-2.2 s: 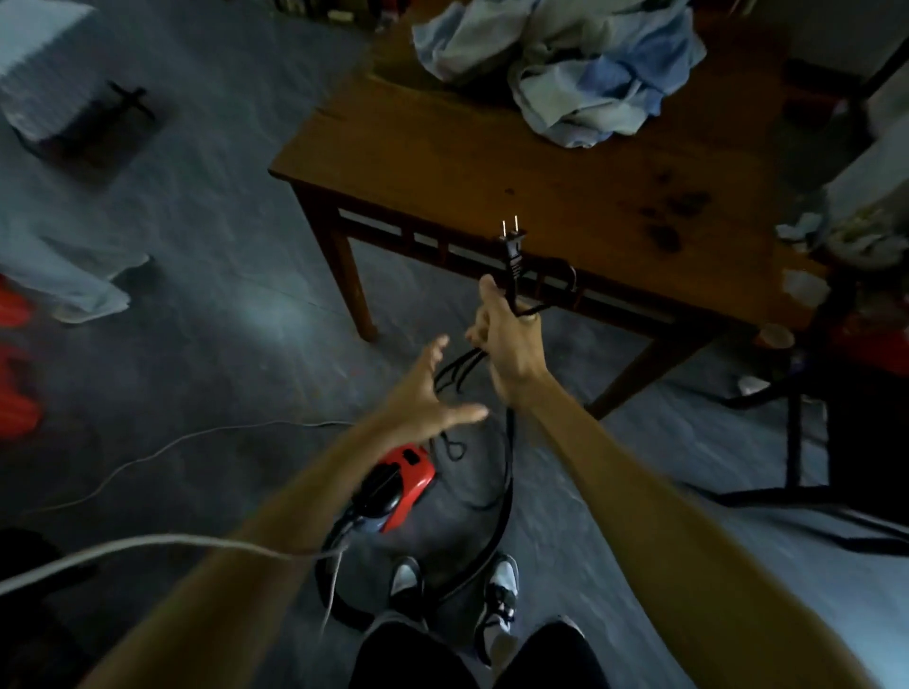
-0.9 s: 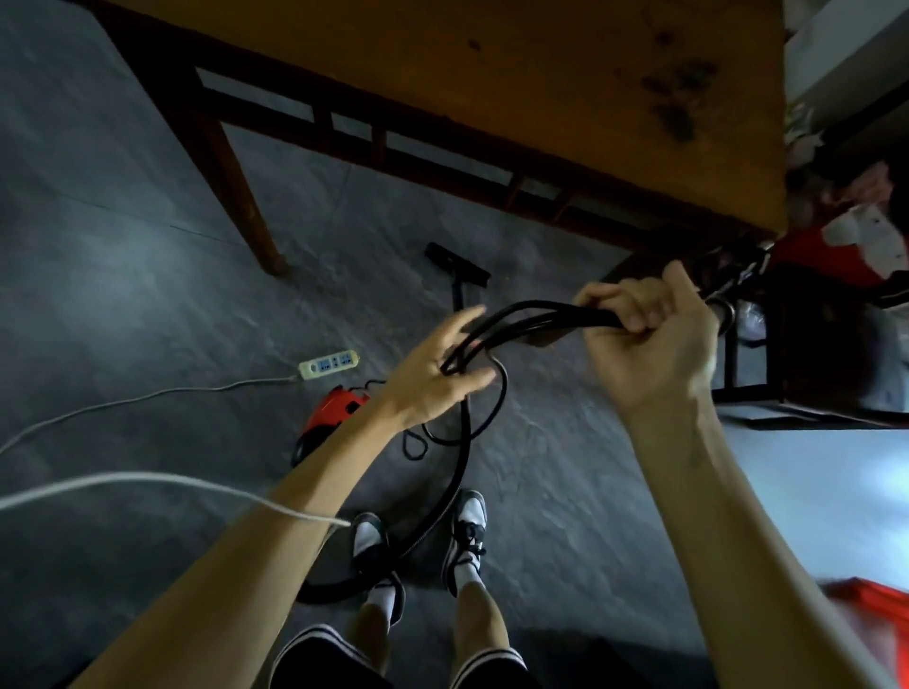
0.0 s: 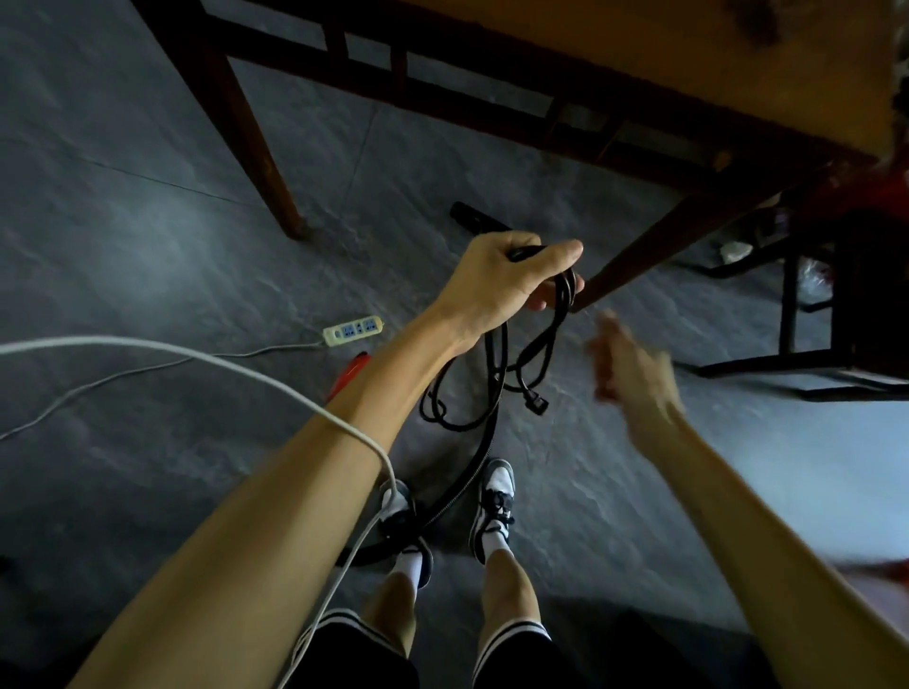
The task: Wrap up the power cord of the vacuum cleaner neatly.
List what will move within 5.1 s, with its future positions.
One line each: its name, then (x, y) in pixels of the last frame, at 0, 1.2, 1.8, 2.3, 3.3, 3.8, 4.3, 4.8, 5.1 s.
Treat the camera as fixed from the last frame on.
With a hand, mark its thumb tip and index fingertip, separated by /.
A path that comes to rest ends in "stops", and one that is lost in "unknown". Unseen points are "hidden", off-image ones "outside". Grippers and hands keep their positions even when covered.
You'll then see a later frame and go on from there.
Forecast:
black power cord: (533, 313) (574, 331) (611, 361) (476, 365) (516, 363) (532, 350) (602, 344) (587, 306) (603, 326)
left hand: (579, 250)/(548, 287) (471, 372)/(471, 369) (377, 329)/(386, 344) (429, 354)/(446, 351) (403, 325)/(391, 353) (503, 369)/(505, 373) (428, 357)/(408, 382) (521, 341)/(513, 349) (552, 293)/(539, 304)
right hand: (599, 306)/(581, 354) (579, 295)/(587, 287) (616, 337)/(618, 340) (458, 361)/(463, 366) (500, 350)/(504, 355) (510, 326)/(510, 331) (610, 317)/(615, 313) (595, 267)/(606, 266) (615, 310)/(621, 314)

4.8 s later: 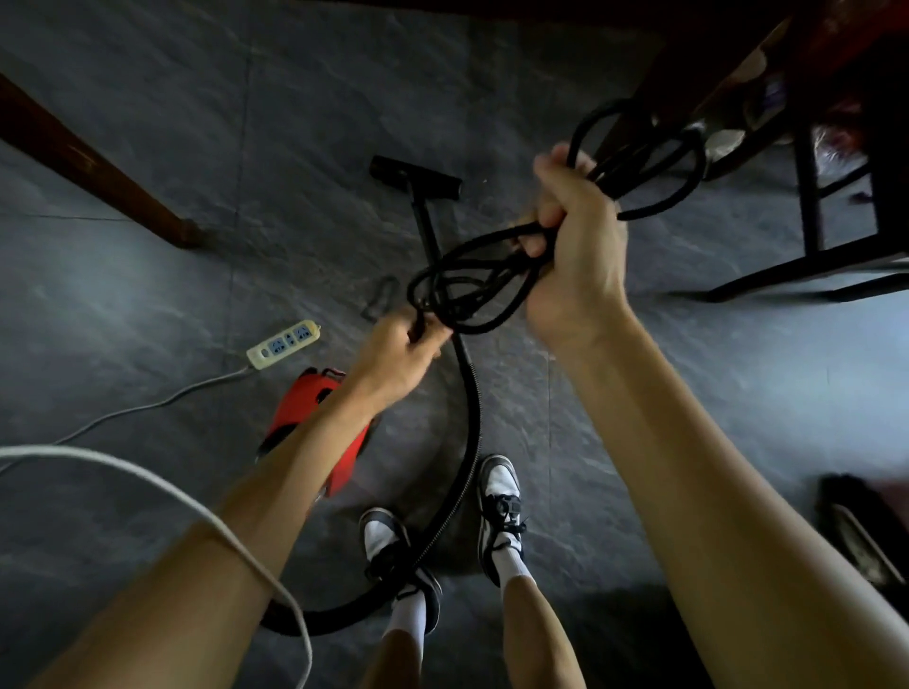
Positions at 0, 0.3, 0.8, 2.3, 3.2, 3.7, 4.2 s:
black power cord: (537, 249) (569, 276) (570, 252) (544, 301) (442, 324) (590, 292) (575, 298)
left hand: (455, 326)/(445, 342) (468, 241)/(451, 265) (473, 335)/(453, 314) (523, 293)/(527, 268) (456, 235)/(465, 228) (561, 285)/(549, 193) (466, 342)/(466, 334)
right hand: (531, 176)/(548, 166) (586, 246)/(597, 250) (585, 182)/(595, 180) (557, 283)/(551, 291) (478, 341)/(476, 418) (515, 299)/(516, 302) (560, 246)/(576, 283)

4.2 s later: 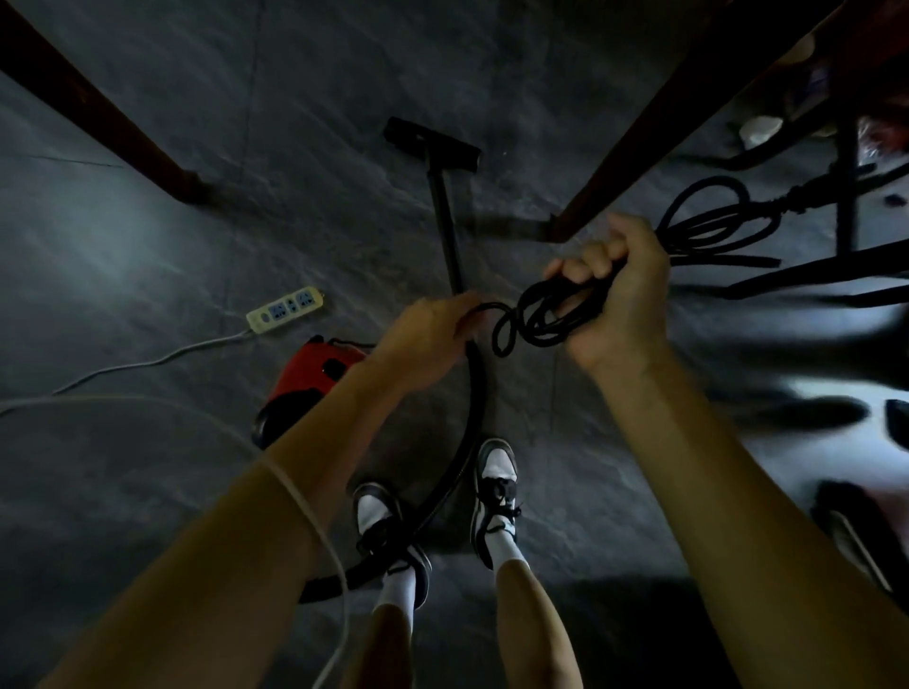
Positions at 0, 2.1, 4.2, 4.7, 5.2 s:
black power cord: (611, 277) (404, 381) hidden (352, 487) (339, 467)
left hand: (484, 317)/(483, 309) (462, 460)/(424, 495) unknown
right hand: (601, 216)/(619, 258) (393, 355)/(399, 377) unknown

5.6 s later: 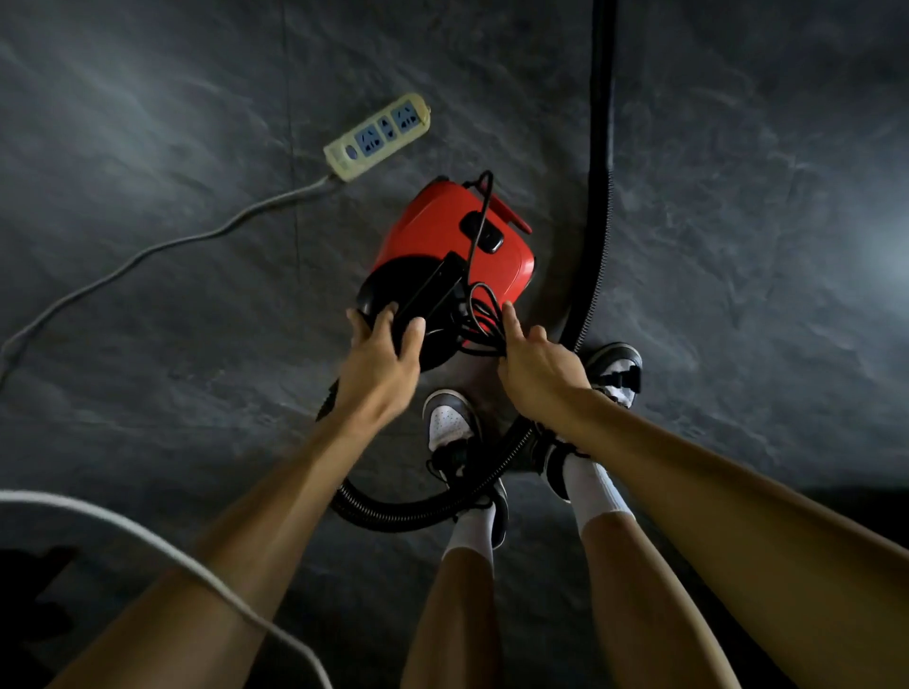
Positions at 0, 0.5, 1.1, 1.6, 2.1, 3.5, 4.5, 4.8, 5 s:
black power cord: (497, 334) (466, 330) (462, 328) (441, 323) (417, 335) (410, 296) (402, 278) (401, 264) (408, 263)
red and black vacuum cleaner: (445, 274) (445, 274) (445, 274) (441, 271) (440, 271) (440, 260) (432, 253) (430, 247) (423, 245)
left hand: (416, 324)/(390, 302) (442, 335)/(398, 321) (434, 317)/(398, 321) (416, 335)/(395, 301) (377, 311)/(363, 351) (363, 274)/(357, 287) (359, 211)/(366, 243) (372, 195)/(355, 202) (397, 248)/(381, 235)
right hand: (512, 359)/(511, 294) (487, 359)/(464, 299) (485, 358)/(464, 300) (452, 332)/(446, 301) (445, 333)/(446, 290) (432, 310)/(449, 287) (447, 305)/(456, 298) (435, 291)/(442, 285) (423, 287)/(434, 267)

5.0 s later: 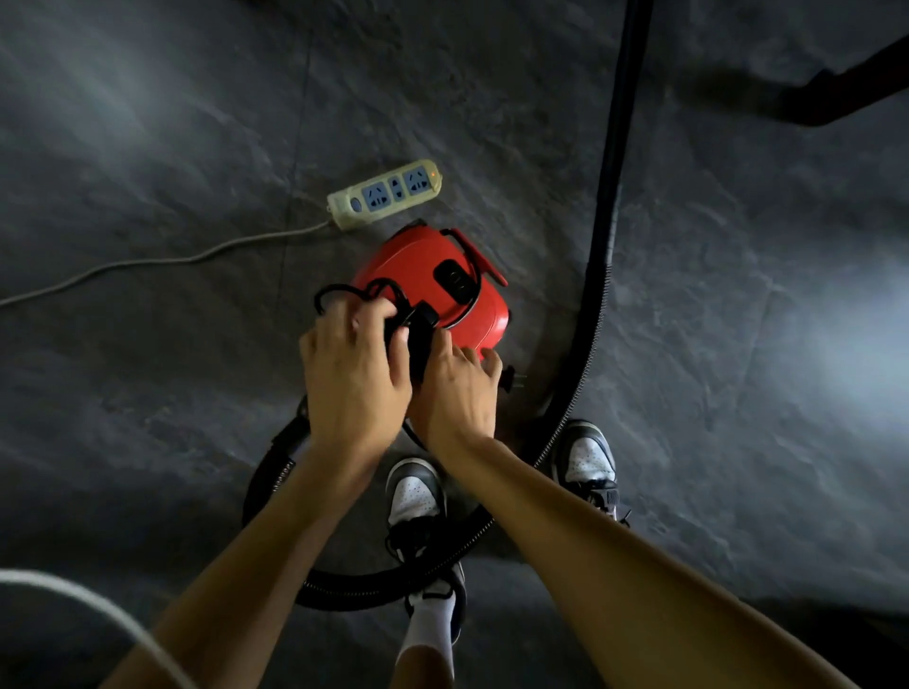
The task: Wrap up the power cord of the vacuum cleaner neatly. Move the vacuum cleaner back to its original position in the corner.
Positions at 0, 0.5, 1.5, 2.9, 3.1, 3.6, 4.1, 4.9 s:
black power cord: (405, 341) (428, 350) (474, 303) (209, 658) hidden hidden hidden hidden
red and black vacuum cleaner: (419, 315) (425, 314) (473, 268) (211, 495) hidden hidden hidden hidden
black vacuum wand with hose and floor nozzle: (601, 234) (601, 234) (585, 272) hidden hidden hidden hidden hidden
left hand: (398, 329)/(381, 312) (427, 342)/(398, 327) (480, 279)/(454, 266) (207, 609)/(74, 567) unknown
right hand: (416, 366)/(430, 345) (556, 308)/(546, 301) (555, 344)/(573, 317) (652, 539)/(666, 500) unknown

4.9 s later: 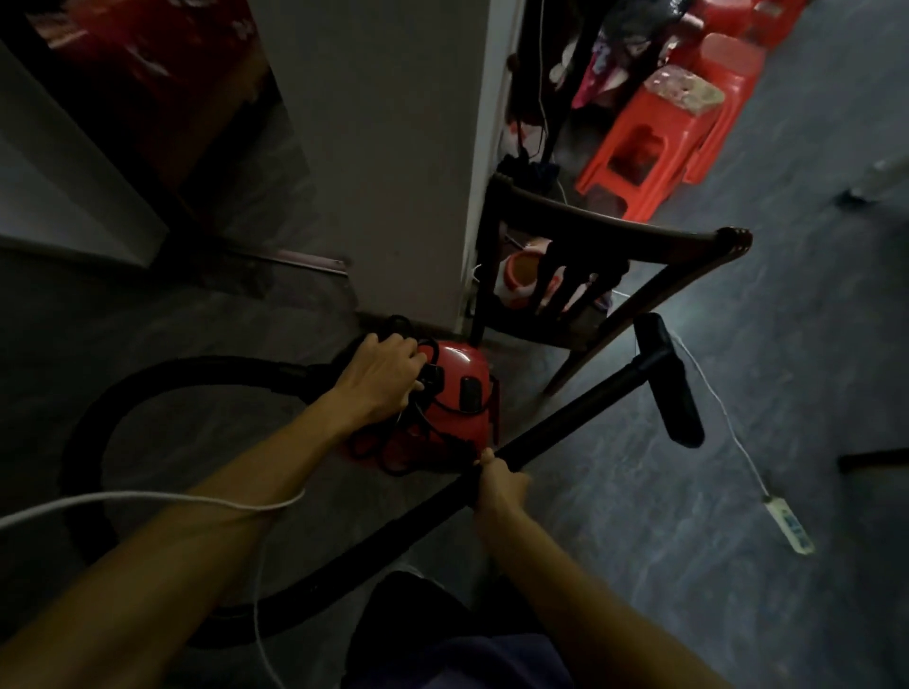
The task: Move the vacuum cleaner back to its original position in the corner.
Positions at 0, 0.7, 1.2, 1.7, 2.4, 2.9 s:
black power cord: (402, 405) (305, 310) (319, 312) (354, 341) (371, 344) (379, 344)
red and black vacuum cleaner: (423, 402) (333, 305) (335, 306) (371, 333) (392, 335) (397, 336)
black vacuum wand with hose and floor nozzle: (533, 443) (410, 376) (374, 381) (398, 401) (408, 397) (412, 398)
left hand: (423, 380)/(420, 355) (303, 316)/(315, 292) (310, 316)/(323, 301) (348, 338)/(355, 328) (380, 336)/(384, 327) (386, 338)/(394, 326)
right hand: (482, 453)/(498, 467) (368, 371)/(390, 396) (328, 369)/(335, 390) (371, 390)/(374, 411) (390, 394)/(395, 406) (391, 392)/(392, 402)

